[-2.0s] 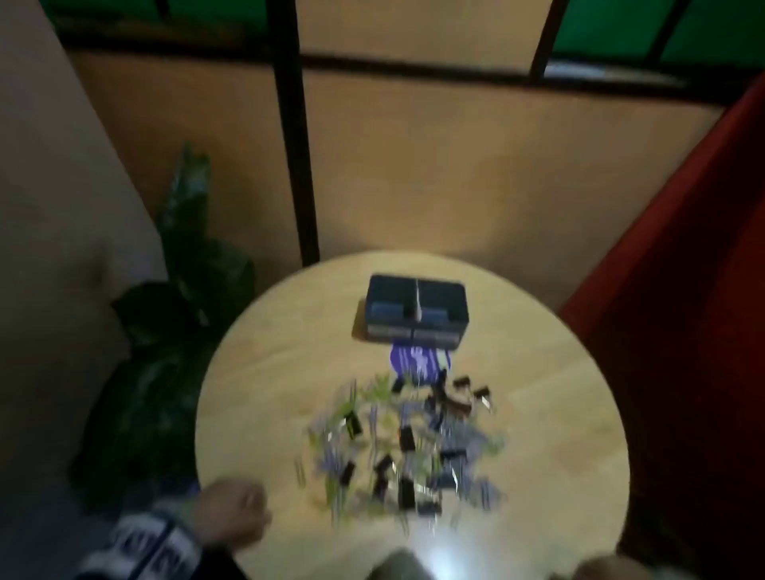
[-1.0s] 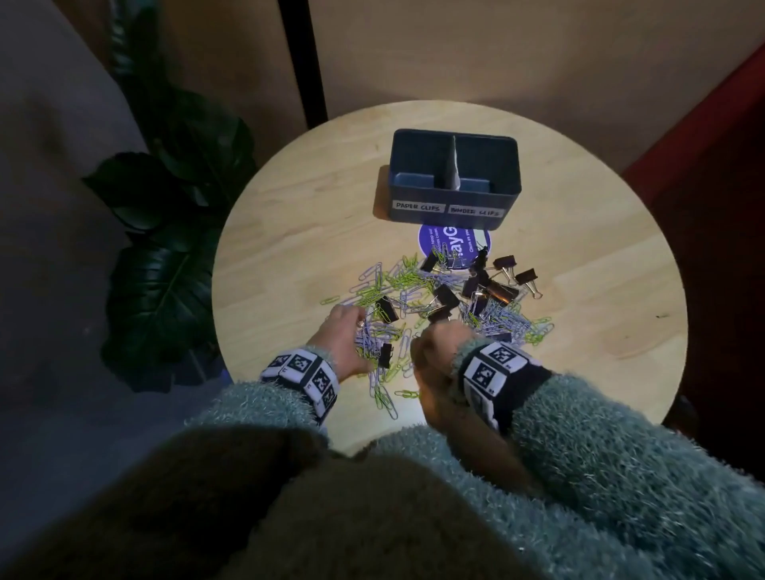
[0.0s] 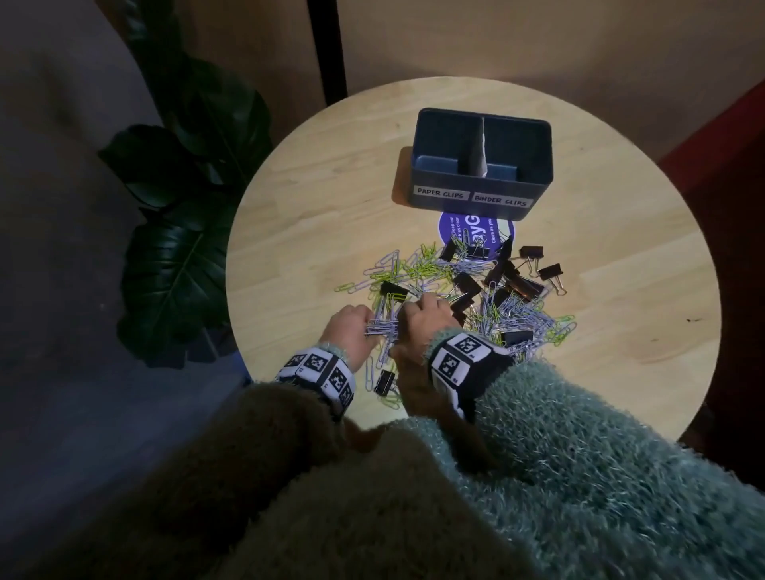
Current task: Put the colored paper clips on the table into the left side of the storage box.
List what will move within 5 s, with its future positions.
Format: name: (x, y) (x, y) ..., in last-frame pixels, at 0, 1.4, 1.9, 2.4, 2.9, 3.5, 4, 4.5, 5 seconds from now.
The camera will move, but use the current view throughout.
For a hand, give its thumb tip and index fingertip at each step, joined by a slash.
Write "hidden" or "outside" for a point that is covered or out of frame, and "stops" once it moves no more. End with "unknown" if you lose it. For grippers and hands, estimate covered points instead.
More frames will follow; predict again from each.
bunch of colored paper clips: (380, 328) (438, 142) (434, 160) (434, 160) (434, 160) (434, 160) hidden hidden hidden
bunch of colored paper clips: hidden (471, 130) (443, 160) (443, 160) (443, 160) (443, 160) hidden hidden hidden
bunch of colored paper clips: hidden hidden hidden hidden (390, 299) (404, 214) (435, 162) (434, 164) hidden
bunch of colored paper clips: hidden hidden hidden hidden (428, 265) (452, 175) (448, 157) (448, 157) hidden
left hand: (376, 334)/(370, 315) (427, 150)/(431, 138) (406, 177)/(410, 169) (403, 303)/(399, 259) (370, 291)/(384, 288) (401, 210)/(406, 204) (434, 159)/(439, 143) (420, 279)/(431, 259) (384, 295)/(428, 252)
right hand: (392, 348)/(409, 305) (472, 125)/(468, 130) (451, 175)/(441, 173) (426, 290)/(412, 260) (438, 272)/(434, 261) (452, 190)/(453, 182) (470, 160)/(464, 143) (478, 261)/(473, 237) (447, 292)/(422, 282)

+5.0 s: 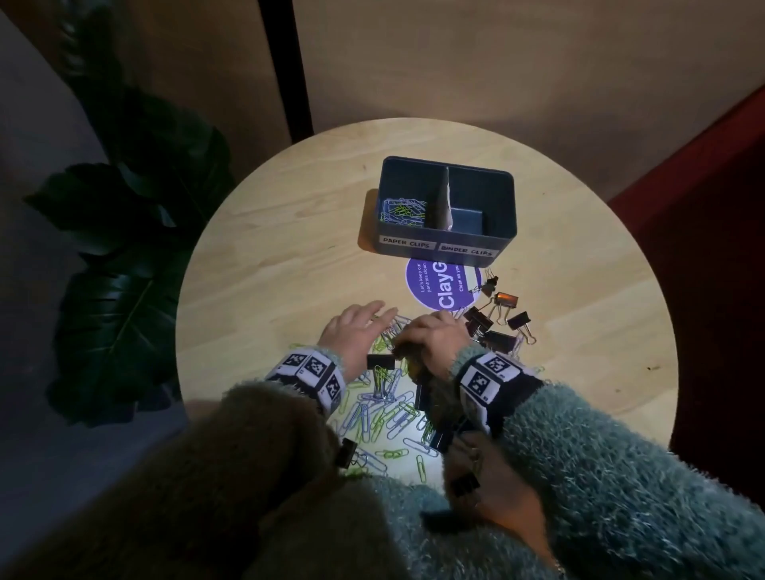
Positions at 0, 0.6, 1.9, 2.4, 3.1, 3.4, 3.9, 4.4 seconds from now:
black binder clip: (380, 361) (376, 367) (413, 355) stops
bunch of colored paper clips: hidden hidden (334, 384) (338, 388) (341, 352) (364, 260) (407, 209) (398, 213)
bunch of colored paper clips: hidden hidden hidden hidden (380, 344) (404, 238) (416, 209) (406, 213)
left hand: (349, 350)/(395, 303) (347, 357)/(371, 339) (348, 412)/(329, 354) (347, 406)/(348, 362) (342, 357)/(347, 363) (368, 268)/(374, 274) (404, 211)/(402, 191) (347, 395)/(358, 371)
right hand: (415, 346)/(390, 335) (397, 370)/(383, 326) (357, 382)/(348, 367) (349, 425)/(352, 366) (385, 353)/(384, 348) (412, 249)/(408, 252) (431, 198)/(424, 184) (377, 400)/(361, 374)

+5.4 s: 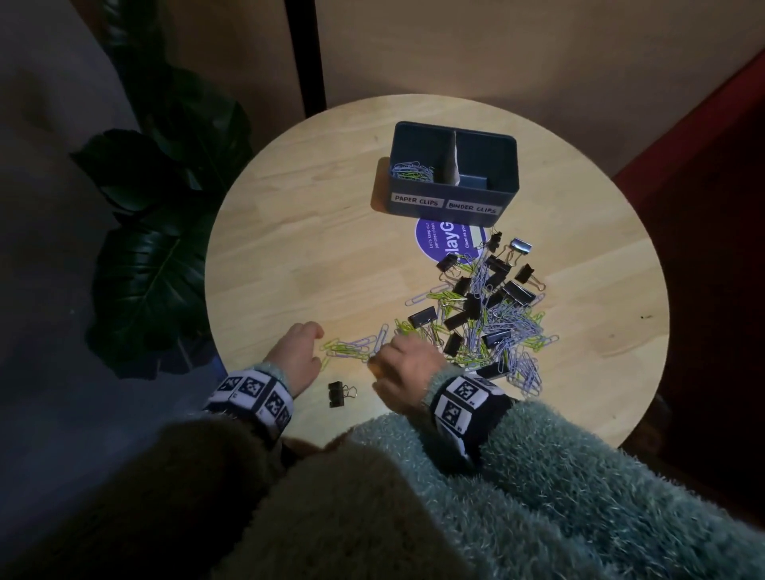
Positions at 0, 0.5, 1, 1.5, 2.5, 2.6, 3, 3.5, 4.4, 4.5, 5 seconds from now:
black binder clip: (422, 317) (422, 317) (422, 317) (422, 317) (422, 317) (422, 317) (440, 301) stops
bunch of colored paper clips: (355, 348) (355, 348) (355, 348) (355, 348) (355, 348) (355, 348) (355, 348) (409, 350) (406, 274) (404, 238) (421, 156)
bunch of colored paper clips: hidden hidden hidden hidden hidden hidden hidden hidden (446, 267) (449, 223) (437, 153)
left hand: (314, 357)/(321, 335) (369, 334)/(376, 311) (395, 350)/(397, 319) (424, 385)/(408, 321) (394, 370)/(381, 317) (404, 370)/(395, 319) (404, 366)/(400, 319) (408, 365)/(410, 330) (395, 277)/(407, 273) (398, 241)/(408, 239) (414, 133)/(411, 136)
right hand: (375, 377)/(376, 360) (457, 361)/(446, 361) (433, 383)/(439, 369) (429, 408)/(451, 375) (428, 360)/(439, 330) (429, 357)/(439, 325) (449, 323)/(453, 301) (410, 364)/(417, 325) (445, 263)/(442, 258) (448, 227)/(444, 223) (443, 133)/(430, 127)

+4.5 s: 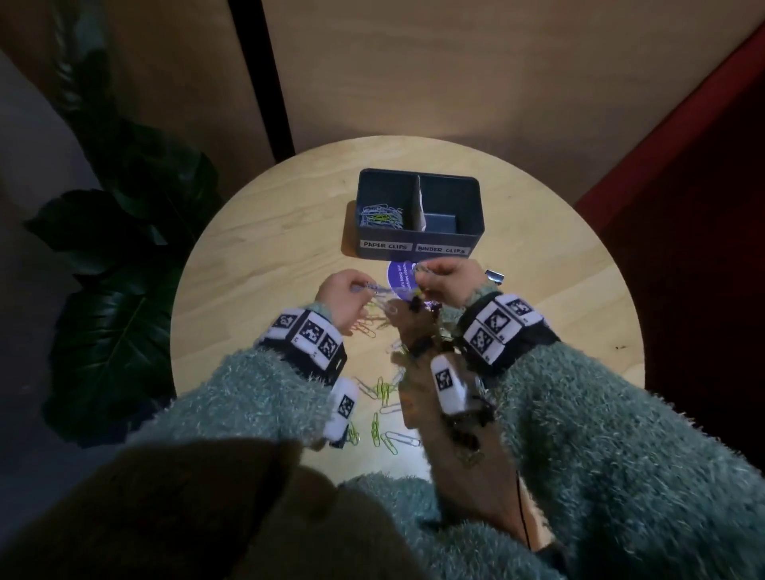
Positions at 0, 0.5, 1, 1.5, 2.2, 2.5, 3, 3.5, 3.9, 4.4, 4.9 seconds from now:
bunch of colored paper clips: (373, 289) (386, 203) (380, 215) hidden hidden hidden hidden hidden hidden hidden hidden
bunch of colored paper clips: (417, 273) (401, 201) (386, 215) hidden hidden hidden hidden hidden hidden hidden hidden
left hand: (368, 292)/(378, 290) (376, 184)/(375, 185) (371, 310)/(379, 303) (355, 391)/(372, 390) (329, 418)/(341, 410) (346, 392)/(369, 370) (362, 377)/(392, 332) (366, 383)/(394, 364) (380, 373)/(405, 344) (398, 360)/(397, 335) (381, 383)/(388, 357)
right hand: (416, 277)/(412, 273) (405, 182)/(393, 177) (416, 304)/(408, 304) (369, 448)/(362, 417) (374, 418)/(382, 401) (414, 448)/(421, 439) (438, 378)/(431, 362) (446, 409)/(446, 385) (443, 376)/(433, 355) (416, 363)/(413, 353) (413, 382)/(409, 371)

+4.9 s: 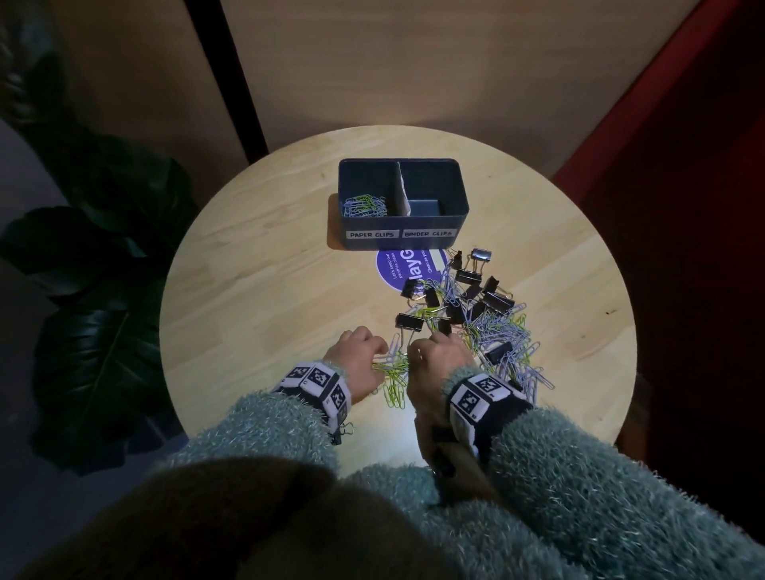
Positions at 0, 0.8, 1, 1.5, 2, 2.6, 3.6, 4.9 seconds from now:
black binder clip: (409, 322) (409, 322) (409, 322) (409, 322) (409, 322) (409, 322) (379, 323) (378, 322)
black binder clip: hidden hidden hidden hidden hidden hidden (445, 358) (429, 353)
bunch of colored paper clips: (393, 377) (387, 372) (384, 372) (375, 332) (370, 184) (368, 201) hidden hidden
bunch of green paper clips: hidden hidden (394, 370) (398, 331) (398, 180) (374, 201) hidden hidden
left hand: (383, 371)/(387, 345) (380, 373)/(380, 365) (379, 368)/(377, 363) (369, 345)/(370, 341) (370, 195)/(364, 193) (390, 316)/(390, 304) (402, 388)/(384, 335) (395, 390)/(400, 352)
right hand: (415, 367)/(409, 357) (403, 371)/(395, 361) (401, 370)/(399, 364) (400, 338)/(400, 329) (391, 190)/(392, 195) (390, 271)/(388, 276) (462, 368)/(449, 347) (454, 365)/(441, 358)

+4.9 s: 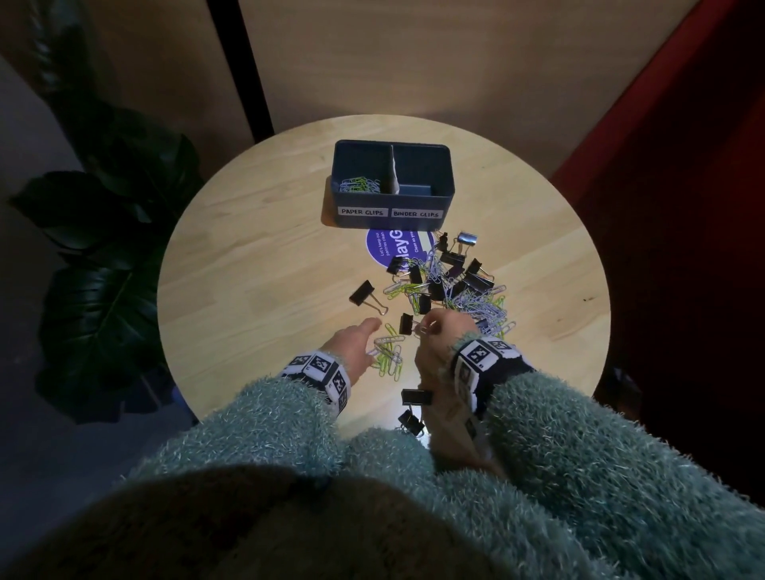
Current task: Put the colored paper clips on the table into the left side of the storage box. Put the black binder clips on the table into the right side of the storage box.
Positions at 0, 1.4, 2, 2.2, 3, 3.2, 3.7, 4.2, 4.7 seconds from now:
black binder clip: (406, 324) (403, 310) (403, 310) (403, 310) (403, 310) (403, 310) (403, 310) (394, 343) (377, 359)
bunch of colored paper clips: (386, 354) (370, 348) (359, 334) (350, 332) (354, 155) (354, 151) (357, 180) hidden hidden
bunch of colored paper clips: hidden hidden (374, 351) (371, 346) (384, 152) (378, 161) (364, 180) hidden hidden
left hand: (372, 357)/(380, 322) (352, 339)/(360, 330) (346, 331)/(348, 330) (336, 329)/(337, 327) (353, 164)/(351, 160) (350, 163)/(349, 155) (414, 238)/(418, 222) (391, 333)/(387, 276) (384, 328)/(371, 273)
right hand: (428, 336)/(418, 329) (380, 356)/(391, 344) (375, 357)/(376, 336) (381, 346)/(373, 334) (381, 152)/(375, 157) (377, 146)/(371, 149) (474, 209)/(465, 203) (411, 285)/(412, 278) (422, 256)/(430, 240)

